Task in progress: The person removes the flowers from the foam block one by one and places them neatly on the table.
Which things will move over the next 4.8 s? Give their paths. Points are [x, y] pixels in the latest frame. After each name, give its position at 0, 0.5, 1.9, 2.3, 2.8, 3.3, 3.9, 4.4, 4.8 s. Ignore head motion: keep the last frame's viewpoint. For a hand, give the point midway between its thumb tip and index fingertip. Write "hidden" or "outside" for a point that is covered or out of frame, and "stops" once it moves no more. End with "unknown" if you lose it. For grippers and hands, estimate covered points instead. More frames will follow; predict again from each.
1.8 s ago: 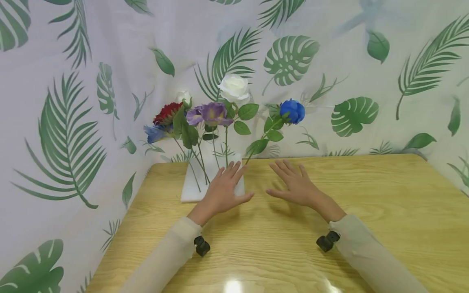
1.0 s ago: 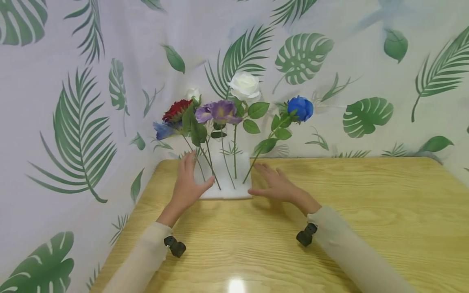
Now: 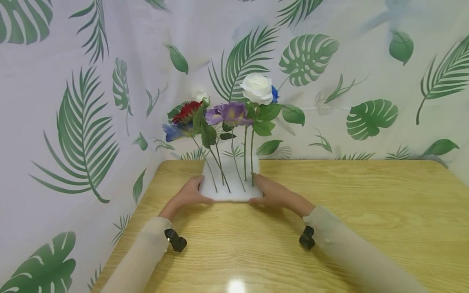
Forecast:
white foam block: [232, 179] [252, 182] [311, 179] stops
light blue poppy flower: [191, 137] [213, 137] [274, 134] stops
red flower with leaves: [204, 129] [227, 130] [293, 126] [297, 125] stops
small white rosebud stem: [202, 98] [223, 98] [288, 94] stops
left hand: [218, 184] [236, 186] [288, 184] [292, 183] [292, 183] [291, 183] [293, 166] [296, 162] [295, 158]
right hand: [257, 182] [278, 186] [335, 187] [338, 187] stops

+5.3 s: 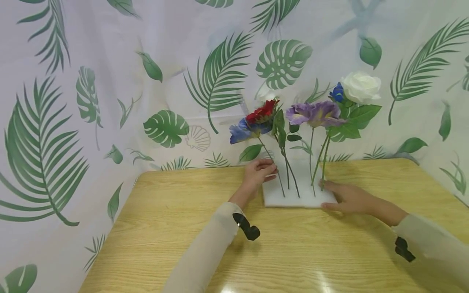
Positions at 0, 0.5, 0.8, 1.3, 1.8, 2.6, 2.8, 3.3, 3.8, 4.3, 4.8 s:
light blue poppy flower: [259, 138] [259, 137] [260, 137] [248, 131] [242, 132] [230, 136] [223, 139] [192, 146] [168, 158] [158, 175] [153, 186]
left hand: [279, 163] [279, 162] [279, 161] [271, 152] [263, 152] [247, 158] [238, 160] [211, 166] [186, 176] [175, 186] [169, 194]

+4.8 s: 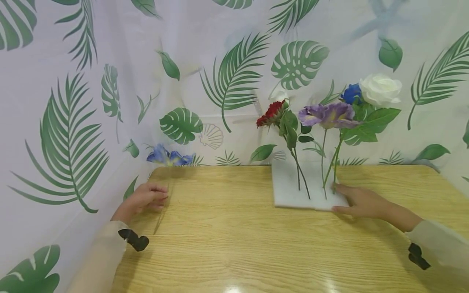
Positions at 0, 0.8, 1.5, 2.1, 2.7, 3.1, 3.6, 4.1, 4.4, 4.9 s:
light blue poppy flower: [169, 178] [168, 186] stops
left hand: [181, 190] [179, 193] [180, 194] [180, 185] [209, 160] [253, 161] [290, 168] [302, 174] [306, 177] [308, 178]

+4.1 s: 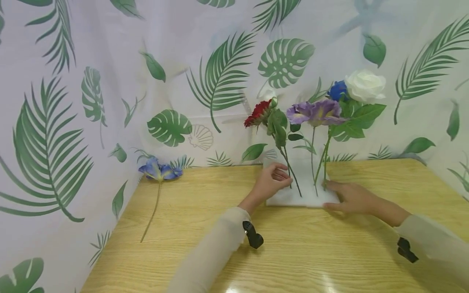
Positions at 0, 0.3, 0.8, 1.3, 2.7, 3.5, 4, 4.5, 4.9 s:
red flower with leaves: [277, 131] [277, 131] [277, 131] [280, 130] [272, 125] [264, 127] [259, 125] [244, 121] [231, 119]
left hand: [293, 172] [296, 175] [299, 176] [300, 176] [298, 168] [287, 167] [275, 164] [261, 162] [246, 160]

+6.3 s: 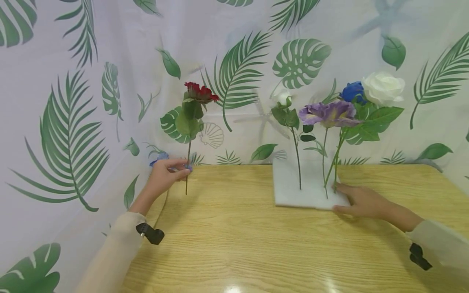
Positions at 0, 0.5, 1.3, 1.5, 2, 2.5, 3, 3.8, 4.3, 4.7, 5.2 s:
red flower with leaves: [191, 128] [183, 138] [184, 164] [184, 168] [183, 178] [183, 181] [183, 182] stops
left hand: [201, 165] [192, 174] [186, 193] [186, 196] [184, 205] [186, 207] [187, 206] [187, 203] [189, 191] [199, 179] [232, 171]

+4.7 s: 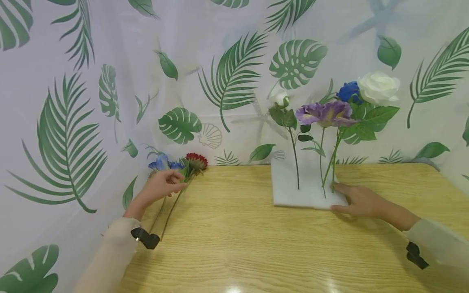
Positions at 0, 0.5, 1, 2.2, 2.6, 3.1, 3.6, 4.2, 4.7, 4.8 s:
left hand: [197, 180] [230, 171] [262, 171] [295, 161] stops

